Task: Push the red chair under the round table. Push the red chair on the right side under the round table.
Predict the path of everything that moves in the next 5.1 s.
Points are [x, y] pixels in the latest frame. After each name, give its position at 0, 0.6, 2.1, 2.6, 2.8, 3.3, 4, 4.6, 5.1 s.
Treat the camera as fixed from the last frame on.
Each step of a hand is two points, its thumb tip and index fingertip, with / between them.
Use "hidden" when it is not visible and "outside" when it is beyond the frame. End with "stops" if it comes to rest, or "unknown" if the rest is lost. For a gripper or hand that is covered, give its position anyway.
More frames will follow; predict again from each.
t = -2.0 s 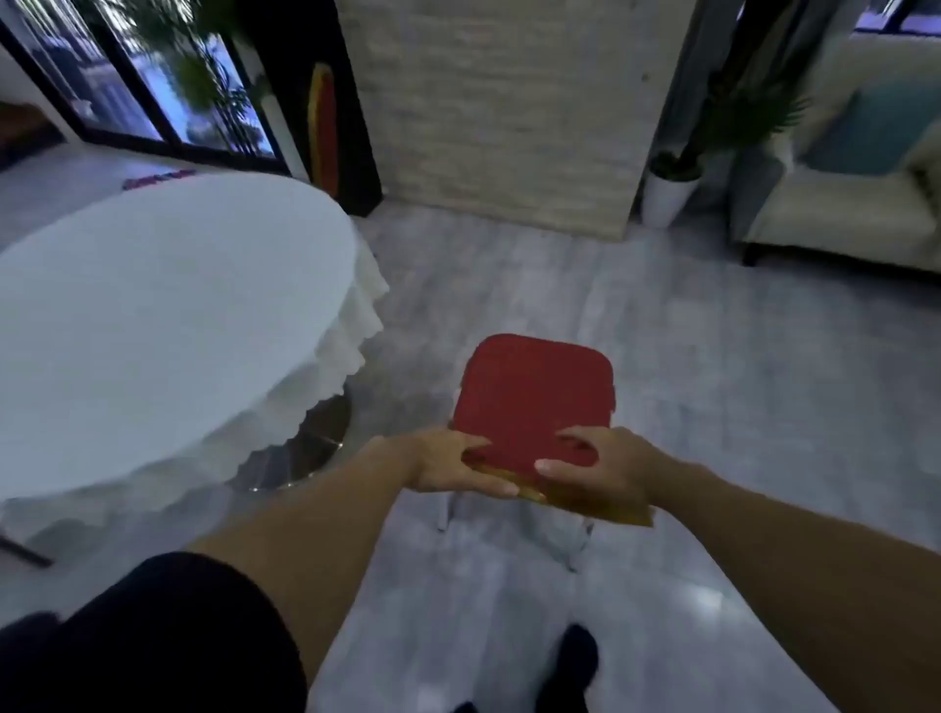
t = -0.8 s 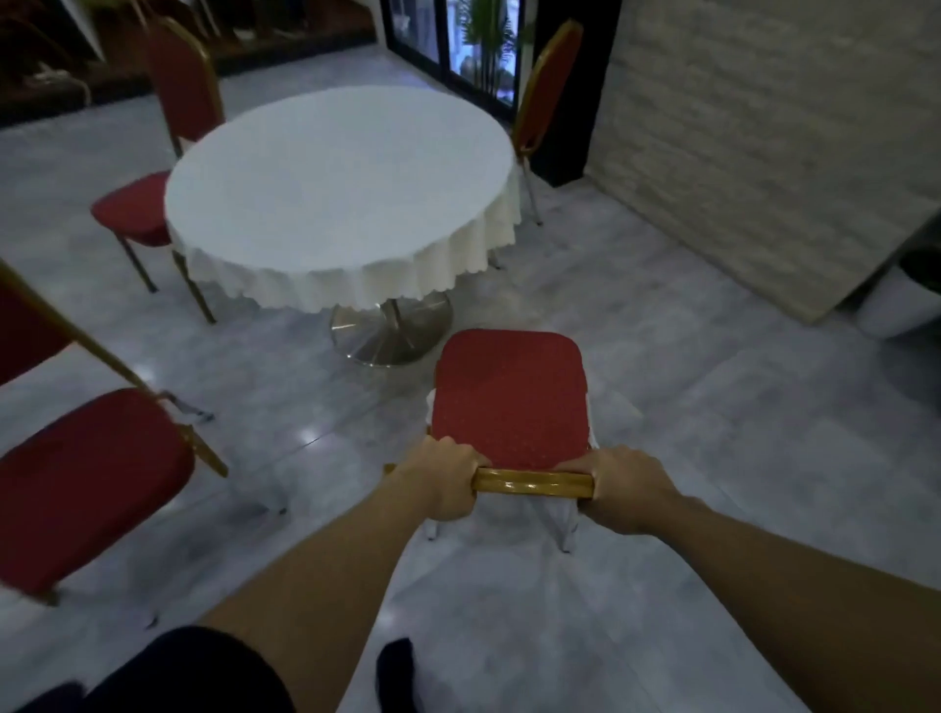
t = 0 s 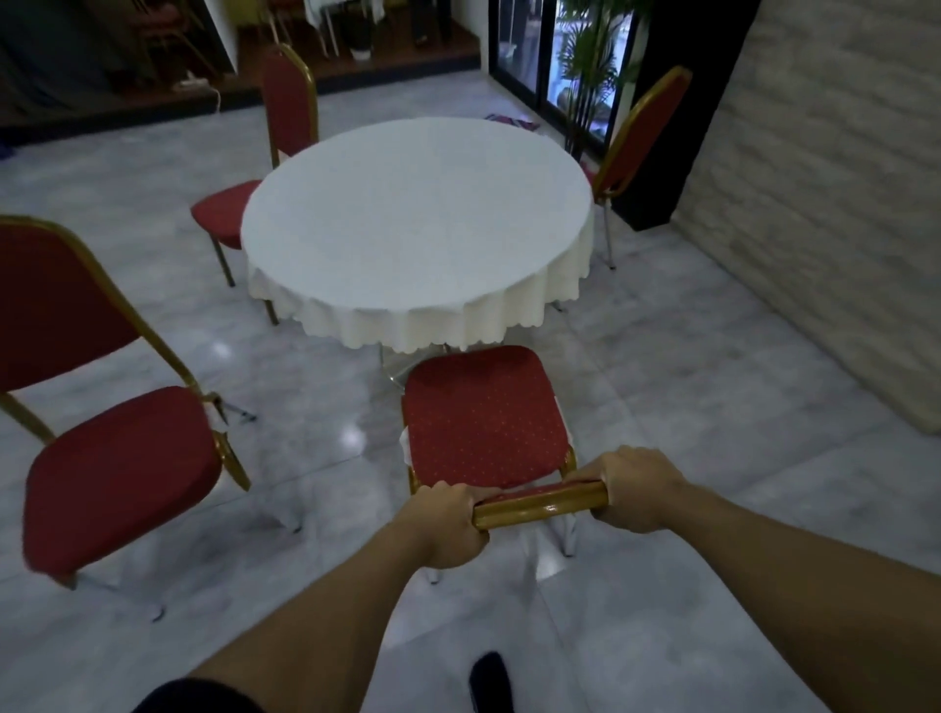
red chair with gold frame: [490, 444] [484, 335] hidden hidden hidden hidden hidden outside outside
red chair with gold frame: [626, 151] [626, 151] [626, 151] [626, 151] [626, 151] [626, 151] [626, 151] [611, 127] [610, 124]
left hand: [482, 525]/[511, 504] [464, 386]/[494, 377] [743, 55]/[710, 76] [765, 26]/[727, 42] [753, 21]/[719, 39] [696, 9]/[666, 12] [697, 47]/[651, 67] [662, 94]/[656, 104] [668, 90]/[672, 90]
right hand: [597, 500]/[568, 501] [556, 363]/[539, 367] [759, 50]/[757, 72] [792, 22]/[790, 32] [780, 16]/[776, 21] [725, 1]/[715, 4] [700, 59]/[661, 59] [675, 93]/[665, 99] [671, 85]/[664, 92]

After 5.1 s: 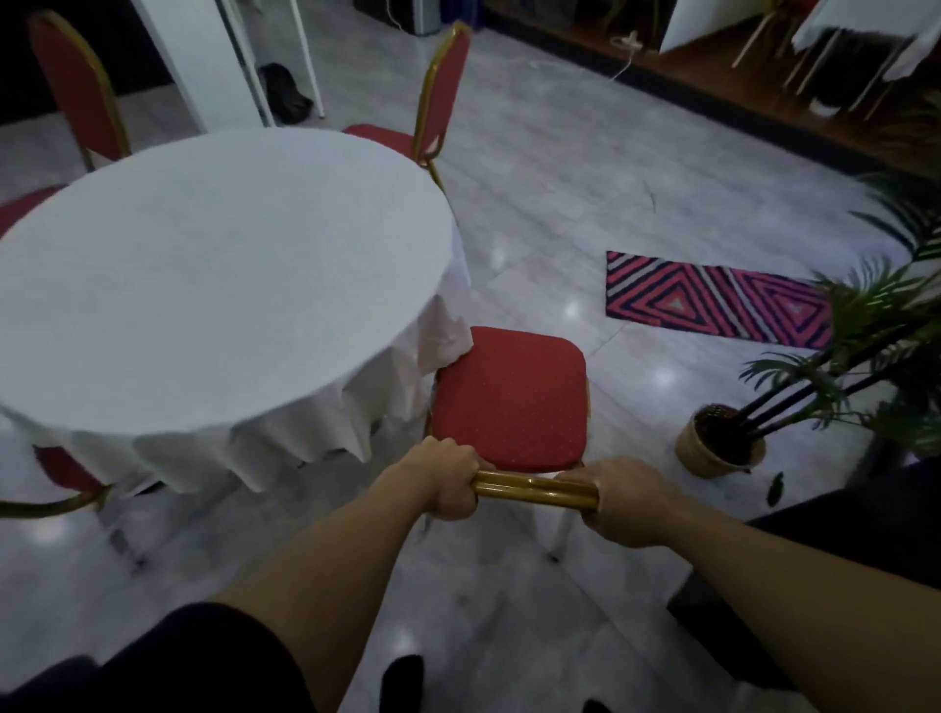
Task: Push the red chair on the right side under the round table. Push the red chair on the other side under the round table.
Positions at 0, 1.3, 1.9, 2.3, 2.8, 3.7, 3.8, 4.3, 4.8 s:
red chair with gold frame: [512, 422] [447, 436] [487, 302] stops
red chair with gold frame: [419, 129] [419, 129] [419, 129] [419, 129] [419, 129] [419, 129] [419, 129] [419, 129] [410, 102]
left hand: [467, 490]/[474, 500] [505, 496]/[498, 492] [545, 378]/[478, 393] [525, 164]/[483, 165] [542, 67]/[511, 65] outside/[499, 2] outside/[496, 0] [477, 2]/[450, 5] [461, 51]/[434, 50]
right hand: [582, 506]/[544, 492] [571, 408]/[570, 420] [573, 362]/[537, 361] [553, 151]/[540, 156] [563, 58]/[554, 76] outside outside outside [473, 39]/[452, 37]

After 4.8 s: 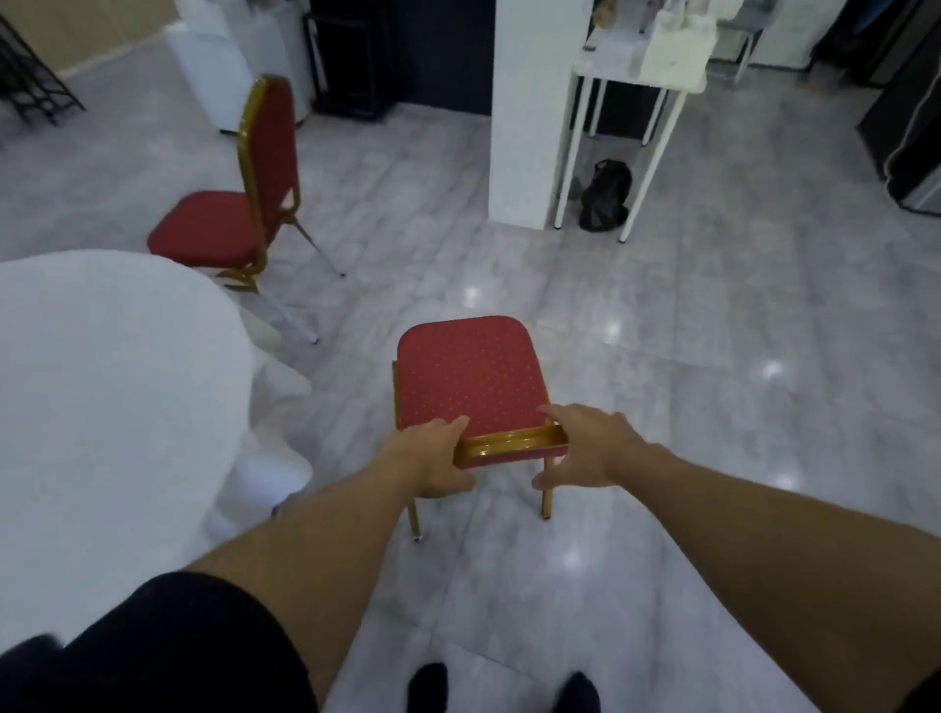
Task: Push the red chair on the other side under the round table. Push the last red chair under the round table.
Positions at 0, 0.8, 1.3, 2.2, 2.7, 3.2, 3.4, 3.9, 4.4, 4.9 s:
red chair with gold frame: [473, 400] [469, 397] [448, 434] [377, 480] [335, 478] [317, 536] stops
left hand: [477, 477]/[465, 414] [470, 458]/[481, 445] [550, 473]/[546, 477] [485, 466]/[479, 445] [398, 451]/[393, 433] [369, 299]/[328, 344] [324, 236]/[282, 256] [310, 91]/[273, 103] [273, 36]/[237, 41] [271, 62]/[233, 65]
right hand: [524, 481]/[537, 415] [556, 421]/[535, 425] [588, 398]/[558, 405] [481, 375]/[466, 402] [398, 367]/[370, 388] [392, 307]/[346, 315] [346, 218]/[314, 222] [327, 79]/[309, 94] [293, 37]/[276, 31] [281, 50]/[250, 35]

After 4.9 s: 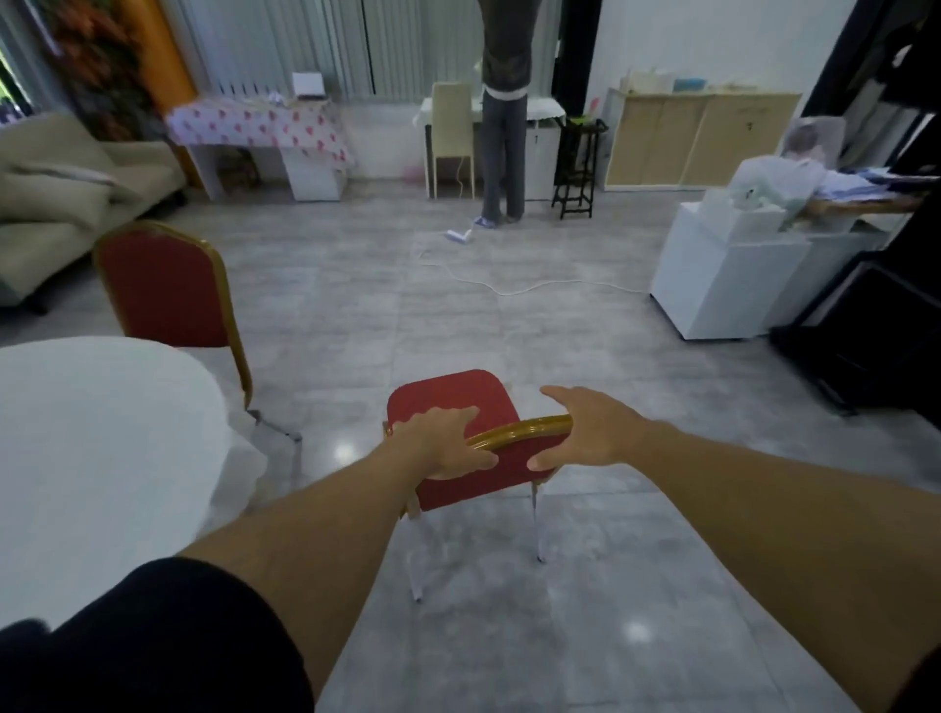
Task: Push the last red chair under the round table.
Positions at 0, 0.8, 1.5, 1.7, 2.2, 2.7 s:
red chair with gold frame: [468, 441] [461, 441] [416, 475] [397, 512] [344, 548] [309, 542]
left hand: [499, 458]/[473, 405] [451, 462]/[464, 459] [497, 481]/[502, 477] [509, 509]/[512, 505] [455, 525]/[454, 517] [379, 512]/[378, 498]
right hand: [523, 465]/[539, 385] [514, 435]/[487, 435] [531, 416]/[507, 435] [520, 428]/[504, 448] [452, 437]/[442, 454] [385, 429]/[371, 448]

